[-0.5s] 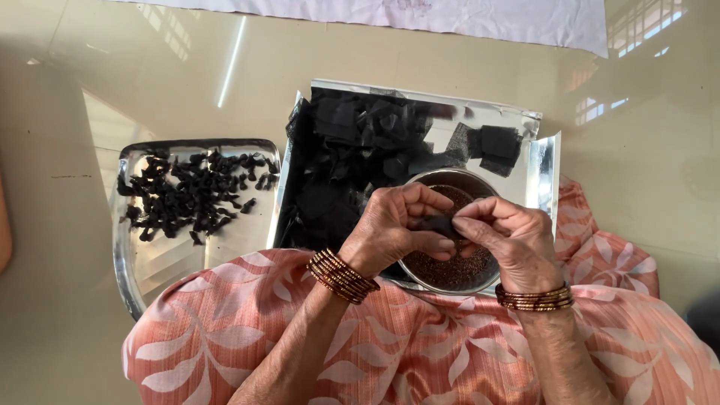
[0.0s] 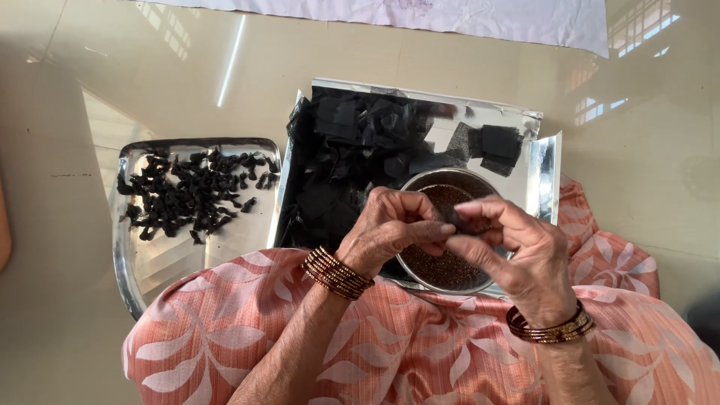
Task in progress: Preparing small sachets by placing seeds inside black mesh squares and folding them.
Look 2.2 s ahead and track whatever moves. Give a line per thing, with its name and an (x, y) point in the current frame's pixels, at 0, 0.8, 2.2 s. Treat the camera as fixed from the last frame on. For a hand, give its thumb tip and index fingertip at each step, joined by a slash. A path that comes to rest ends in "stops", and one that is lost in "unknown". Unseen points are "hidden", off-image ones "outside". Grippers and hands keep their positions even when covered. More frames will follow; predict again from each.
black mesh square: (456, 222) (459, 241) (442, 220)
left hand: (447, 225)/(438, 230) (451, 236)/(437, 238) (426, 210)/(425, 217)
right hand: (457, 242)/(462, 212) (483, 243)/(481, 229) (457, 228)/(463, 229)

